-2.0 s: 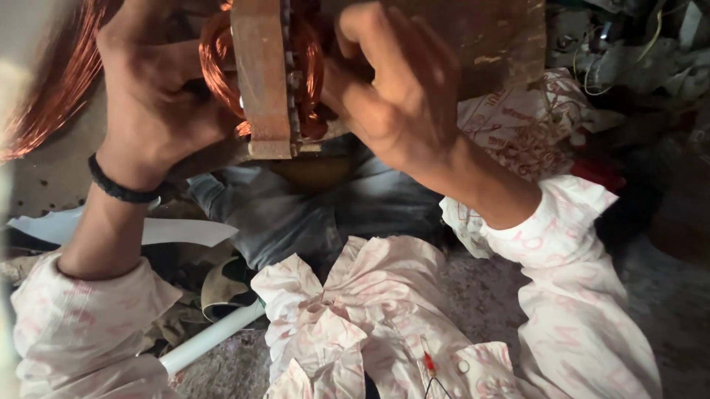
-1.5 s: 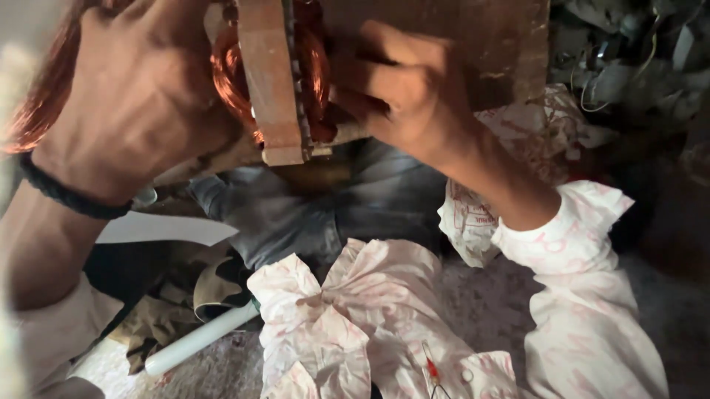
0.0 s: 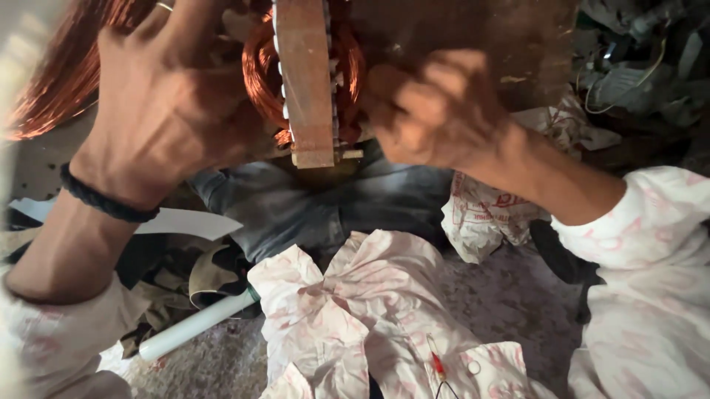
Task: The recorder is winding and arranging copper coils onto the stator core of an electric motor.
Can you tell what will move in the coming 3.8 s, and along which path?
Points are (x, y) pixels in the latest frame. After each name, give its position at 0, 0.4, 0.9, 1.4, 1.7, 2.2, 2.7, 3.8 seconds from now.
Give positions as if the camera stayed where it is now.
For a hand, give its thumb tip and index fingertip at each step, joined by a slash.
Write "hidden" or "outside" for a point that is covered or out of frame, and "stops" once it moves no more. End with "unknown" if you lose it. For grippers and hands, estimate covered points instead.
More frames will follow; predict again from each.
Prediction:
motor stator core with copper coils: (305, 78) (295, 71) (284, 71) (289, 71) (274, 75) (292, 78) (307, 76) (273, 63)
left hand: (263, 99)/(254, 71) (281, 106)/(273, 51) (283, 99)/(262, 37) (265, 82)/(265, 44) (237, 82)/(237, 59) (247, 95)/(252, 61) (265, 98)/(264, 62) (268, 146)/(250, 71)
right hand: (379, 92)/(385, 98) (370, 89)/(372, 80) (356, 75)/(347, 65) (353, 88)/(352, 76) (346, 88)/(342, 74) (350, 84)/(358, 85) (352, 87)/(349, 62) (370, 94)/(366, 67)

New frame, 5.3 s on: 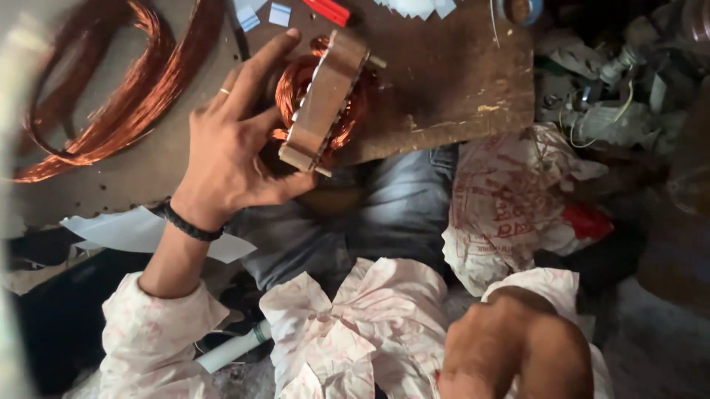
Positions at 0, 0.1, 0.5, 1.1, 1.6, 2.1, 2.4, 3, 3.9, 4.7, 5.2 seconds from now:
motor stator core with copper coils: (324, 100) (325, 96) (337, 97) (343, 104) (346, 108) (341, 102) (346, 101) stops
left hand: (318, 166)/(306, 103) (317, 159)/(303, 104) (319, 160)/(313, 107) (325, 175)/(314, 113) (323, 179)/(317, 120) (319, 176)/(311, 121) (319, 174)/(310, 127) (321, 176)/(312, 130) (322, 173)/(308, 131) (322, 181)/(312, 131) (324, 182)/(319, 122)

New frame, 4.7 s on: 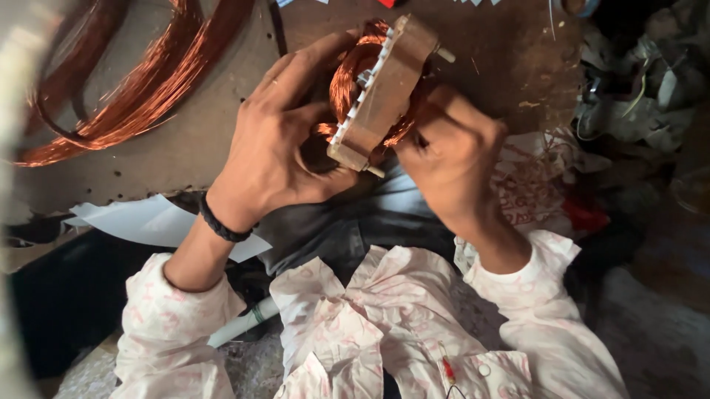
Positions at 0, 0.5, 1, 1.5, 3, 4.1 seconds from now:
left hand: (348, 175)/(340, 120) (350, 176)/(348, 110) (347, 165)/(346, 106) (345, 171)/(343, 114) (346, 175)/(342, 120) (353, 174)/(352, 112)
right hand: (404, 120)/(408, 116) (401, 119)/(407, 118) (408, 114)/(410, 107) (441, 115)/(446, 112) (407, 123)/(410, 129) (400, 119)/(404, 112)

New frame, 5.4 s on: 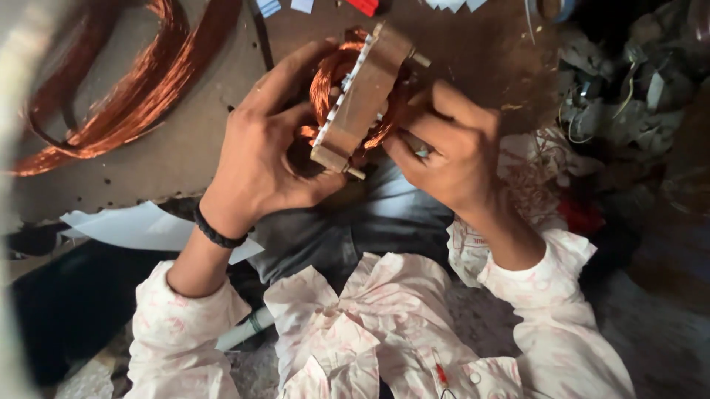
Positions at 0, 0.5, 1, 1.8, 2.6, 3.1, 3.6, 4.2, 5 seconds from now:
motor stator core with copper coils: (361, 99) (361, 100) (359, 102) (375, 72) (377, 82) (378, 68) (339, 50) (381, 103) (342, 102)
left hand: (339, 175)/(335, 117) (340, 178)/(343, 109) (386, 217)/(279, 69) (350, 83)/(363, 30) (399, 11)/(396, 24) (416, 6)/(404, 10) outside (404, 78)/(400, 82) (89, 132)/(57, 54)
right hand: (390, 127)/(395, 119) (395, 128)/(396, 120) (398, 128)/(402, 125) (386, 119)/(393, 113) (407, 154)/(401, 135) (351, 147)/(344, 129) (364, 103)/(347, 104) (400, 152)/(369, 151) (374, 165)/(408, 148)

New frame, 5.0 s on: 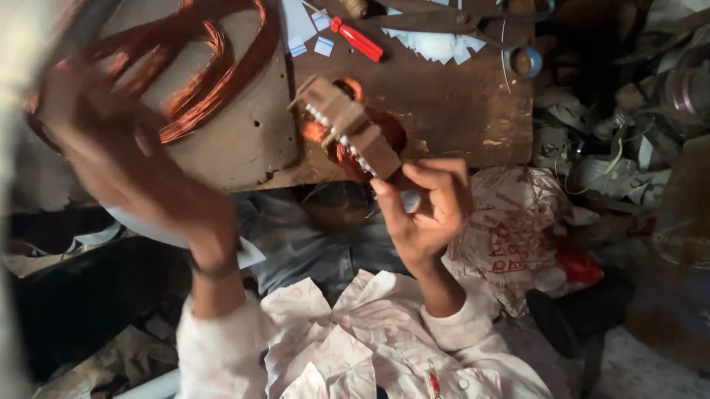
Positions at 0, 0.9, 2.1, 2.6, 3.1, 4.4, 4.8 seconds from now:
motor stator core with copper coils: (353, 129) (358, 96) (347, 85) (352, 94) (353, 80) stops
left hand: (154, 125)/(138, 66) (360, 83)/(359, 40) (313, 43)/(322, 37) (347, 59)/(345, 47) (343, 21)/(351, 26) (325, 9)/(339, 34) (336, 15)/(331, 57)
right hand: (376, 183)/(406, 171) (383, 147)/(403, 119) (366, 139)/(370, 137) (403, 159)/(395, 142) (371, 134)/(357, 127) (371, 123)/(354, 125) (355, 141)/(349, 119)

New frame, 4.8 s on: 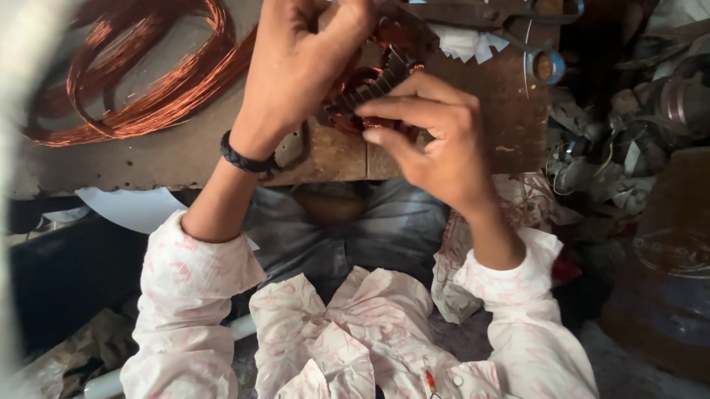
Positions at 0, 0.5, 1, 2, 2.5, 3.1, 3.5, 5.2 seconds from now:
motor stator core with copper coils: (372, 67) (380, 75) (377, 75) (374, 78) (366, 84) (359, 93) (352, 101) hidden
red-handled screwdriver: hidden hidden (379, 6) (379, 6) (379, 6) (379, 6) (379, 6) (464, 113)
left hand: outside/(353, 40) (384, 34)/(371, 35) (351, 21)/(347, 28) (393, 6)/(368, 8) (374, 198)/(356, 127) (380, 187)/(335, 126) (402, 185)/(348, 147) unknown
right hand: (370, 131)/(367, 107) (390, 136)/(378, 129) (394, 134)/(380, 133) (365, 142)/(384, 125) (356, 164)/(376, 130) (364, 184)/(370, 94) (370, 171)/(386, 128) (458, 144)/(471, 101)

